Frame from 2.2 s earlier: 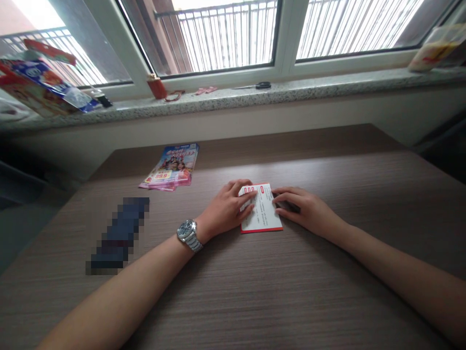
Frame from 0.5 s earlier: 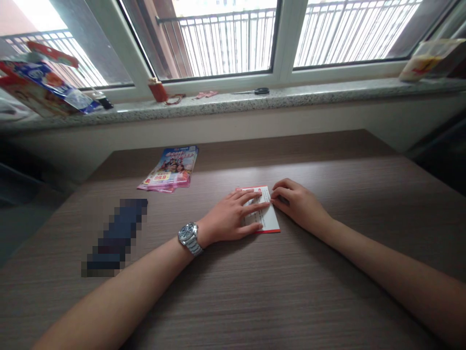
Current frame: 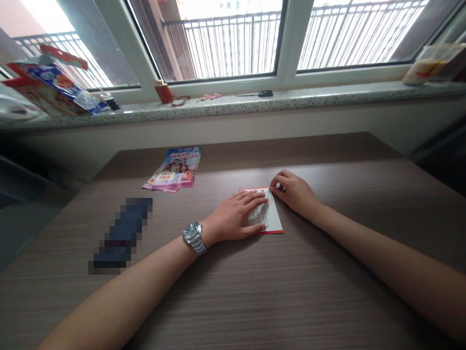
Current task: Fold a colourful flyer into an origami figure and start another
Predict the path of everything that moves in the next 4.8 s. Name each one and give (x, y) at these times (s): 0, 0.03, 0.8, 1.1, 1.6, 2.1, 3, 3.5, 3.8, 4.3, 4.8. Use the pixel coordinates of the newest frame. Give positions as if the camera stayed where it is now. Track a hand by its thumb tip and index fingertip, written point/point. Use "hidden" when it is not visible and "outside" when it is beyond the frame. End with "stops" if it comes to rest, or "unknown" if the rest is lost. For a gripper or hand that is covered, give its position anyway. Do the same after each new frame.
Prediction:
left hand: (266, 229)/(272, 203) (266, 229)/(271, 203) (265, 229)/(269, 203) (266, 229)/(268, 203) (265, 227)/(270, 201) (262, 239)/(261, 220) (256, 232)/(259, 220) (257, 230)/(259, 221) (260, 241)/(256, 227) (250, 219)/(254, 216) (250, 211)/(257, 195)
right hand: (271, 187)/(272, 190) (272, 188)/(273, 191) (284, 232)/(288, 234) (281, 215)/(279, 212) (277, 220)/(268, 212) (277, 220)/(268, 212) (279, 236)/(269, 221) (280, 233)/(272, 222) (282, 222)/(273, 222) (280, 218)/(276, 216) (277, 211)/(272, 202)

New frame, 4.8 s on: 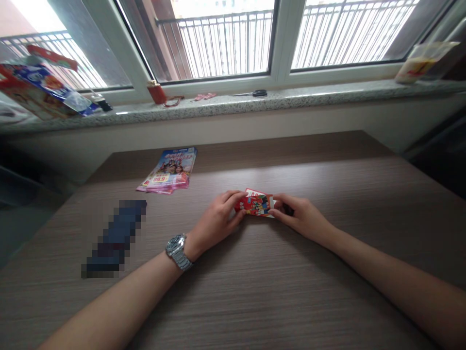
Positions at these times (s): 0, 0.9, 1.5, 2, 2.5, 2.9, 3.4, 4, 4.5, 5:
red and white folded flyer: (256, 203) (257, 208) (259, 211) stops
left hand: (244, 211)/(251, 196) (246, 212)/(253, 192) (250, 216)/(257, 205) (250, 217)/(258, 206) (250, 216)/(253, 211) stops

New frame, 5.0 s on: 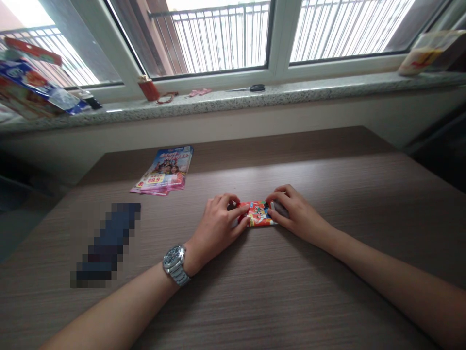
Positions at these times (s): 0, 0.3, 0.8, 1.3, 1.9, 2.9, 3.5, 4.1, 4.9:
left hand: (248, 219)/(251, 209) (248, 219)/(251, 210) (248, 219)/(252, 210) (249, 219)/(253, 210) (249, 222)/(260, 209) (257, 246)/(268, 219) (258, 247)/(268, 219) unknown
right hand: (271, 210)/(266, 204) (271, 211)/(266, 203) (270, 210)/(266, 203) (270, 210)/(266, 202) (269, 211)/(264, 206) (269, 217)/(262, 206) (274, 219)/(266, 203) stops

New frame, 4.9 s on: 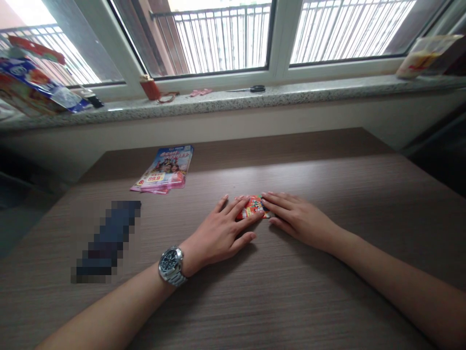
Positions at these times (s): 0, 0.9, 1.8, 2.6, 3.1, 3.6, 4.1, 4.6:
left hand: (255, 237)/(264, 212) (250, 240)/(260, 211) (244, 239)/(257, 215) (252, 244)/(266, 223) stops
right hand: (271, 219)/(261, 202) (271, 250)/(260, 206) (275, 218)/(262, 201) (270, 216)/(257, 205) (272, 211)/(271, 209) (272, 210)/(272, 210) (273, 216)/(272, 210) (276, 225)/(271, 211)

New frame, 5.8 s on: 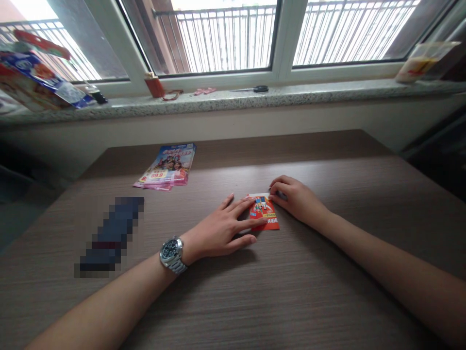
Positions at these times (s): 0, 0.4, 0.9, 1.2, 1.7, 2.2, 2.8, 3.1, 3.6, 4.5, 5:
red and white folded flyer: (264, 211) (264, 211) (254, 209) (246, 201) (247, 200) (248, 201) (248, 200) (248, 200) (252, 195) (257, 197) (257, 198)
left hand: (255, 241)/(270, 222) (255, 241)/(269, 222) (250, 230)/(255, 214) (246, 219)/(248, 200) (251, 234)/(257, 207) (252, 232)/(258, 209) (252, 233)/(258, 209) (251, 232)/(257, 210) (248, 224)/(255, 204) (245, 217)/(250, 199) (245, 216)/(249, 199)
right hand: (271, 196)/(272, 197) (269, 191)/(270, 193) (273, 198)/(260, 199) (274, 206)/(261, 206) (266, 205)/(267, 205) (263, 193)/(265, 194) (264, 187)/(267, 189) (263, 189)/(262, 190) (261, 200)/(253, 194) (260, 208)/(252, 200) (260, 209)/(253, 200)

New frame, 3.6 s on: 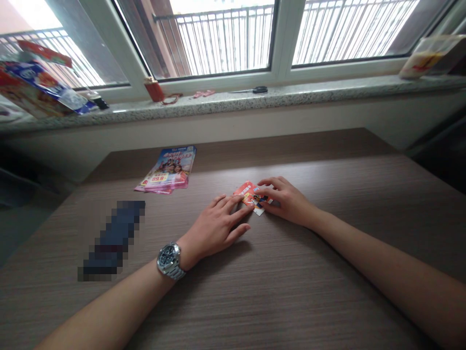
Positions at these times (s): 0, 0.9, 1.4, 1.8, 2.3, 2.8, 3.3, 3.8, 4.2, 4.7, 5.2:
red and white folded flyer: (253, 197) (257, 199) (257, 200) (257, 200) (256, 200) (256, 198) (255, 199) (253, 199) (255, 199) (261, 204) (259, 206)
left hand: (249, 227)/(255, 207) (245, 220)/(250, 201) (245, 219)/(250, 201) (244, 221)/(249, 203) (245, 221)/(250, 203) (250, 234)/(258, 217) (250, 233)/(258, 218) (250, 232)/(256, 217) (252, 235)/(259, 214) (258, 235)/(261, 209) (262, 224)/(264, 204)
right hand: (262, 203)/(254, 196) (261, 210)/(253, 202) (260, 212)/(253, 203) (260, 212)/(254, 202) (260, 212)/(253, 202) (259, 210)/(253, 198) (266, 209)/(256, 196) (267, 209)/(255, 197) (266, 209)/(256, 198) (270, 216)/(262, 202) (270, 219)/(262, 205)

